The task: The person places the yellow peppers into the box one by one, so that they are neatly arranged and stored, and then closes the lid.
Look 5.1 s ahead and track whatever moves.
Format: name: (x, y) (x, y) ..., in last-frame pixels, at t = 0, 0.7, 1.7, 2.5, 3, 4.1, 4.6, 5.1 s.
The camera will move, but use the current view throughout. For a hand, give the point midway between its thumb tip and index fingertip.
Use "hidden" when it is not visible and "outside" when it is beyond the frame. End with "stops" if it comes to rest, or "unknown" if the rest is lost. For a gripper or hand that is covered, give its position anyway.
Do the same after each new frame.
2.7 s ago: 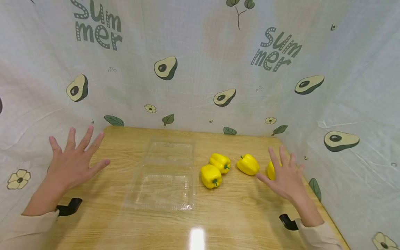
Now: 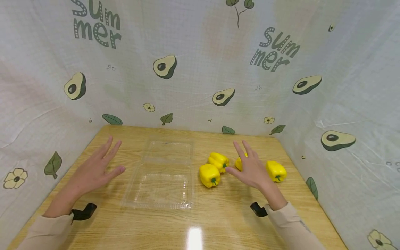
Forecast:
left hand: (120, 156) (124, 159) (133, 168) (135, 174) (134, 177) (134, 177) (134, 179) (134, 183)
right hand: (232, 156) (225, 158) (214, 162) (208, 166) (207, 168) (204, 175) (205, 177) (206, 180)

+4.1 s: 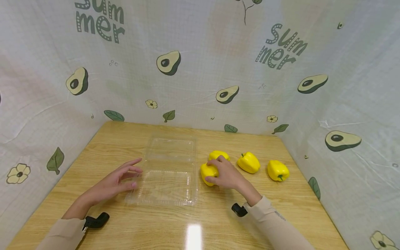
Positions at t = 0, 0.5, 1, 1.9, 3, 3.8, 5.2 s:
yellow bell pepper: (211, 174) (210, 174) (210, 174) (210, 175) (210, 175) (212, 172) (193, 160)
right hand: (207, 174) (207, 176) (209, 178) (210, 180) (211, 180) (213, 176) (192, 163)

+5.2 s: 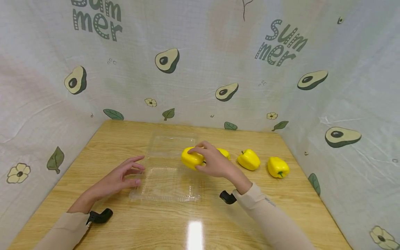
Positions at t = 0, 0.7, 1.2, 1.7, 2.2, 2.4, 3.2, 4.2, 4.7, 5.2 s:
yellow bell pepper: (193, 158) (178, 161) (172, 162) (168, 165) (164, 167) (164, 168) (159, 169) stops
right hand: (192, 162) (177, 164) (171, 165) (167, 167) (162, 169) (161, 170) (156, 171) (154, 173) stops

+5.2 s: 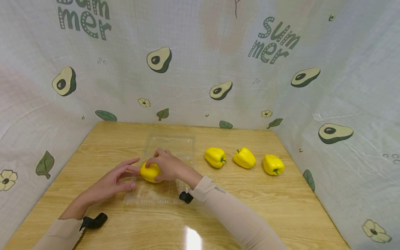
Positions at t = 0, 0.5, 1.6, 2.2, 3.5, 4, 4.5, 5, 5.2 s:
yellow bell pepper: (215, 158) (215, 158) (215, 158) (215, 158) (214, 158) (215, 158) (211, 156) (203, 155) (199, 156)
right hand: (148, 176) (150, 174) (199, 155) (213, 154) (214, 158) (215, 158) (212, 157) (203, 157) (199, 159)

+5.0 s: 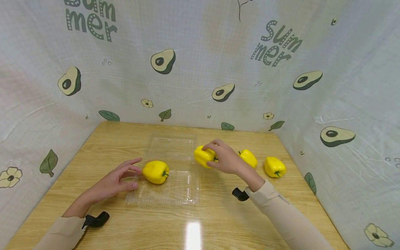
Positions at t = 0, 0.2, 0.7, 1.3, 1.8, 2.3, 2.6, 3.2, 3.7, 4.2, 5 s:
yellow bell pepper: (205, 156) (201, 157) (189, 164) (173, 172) (162, 180) (156, 185) (153, 187) (152, 187) (151, 187) stops
right hand: (205, 158) (201, 160) (189, 166) (174, 176) (162, 182) (156, 188) (154, 190) (151, 191) (150, 191) (150, 193) (150, 195)

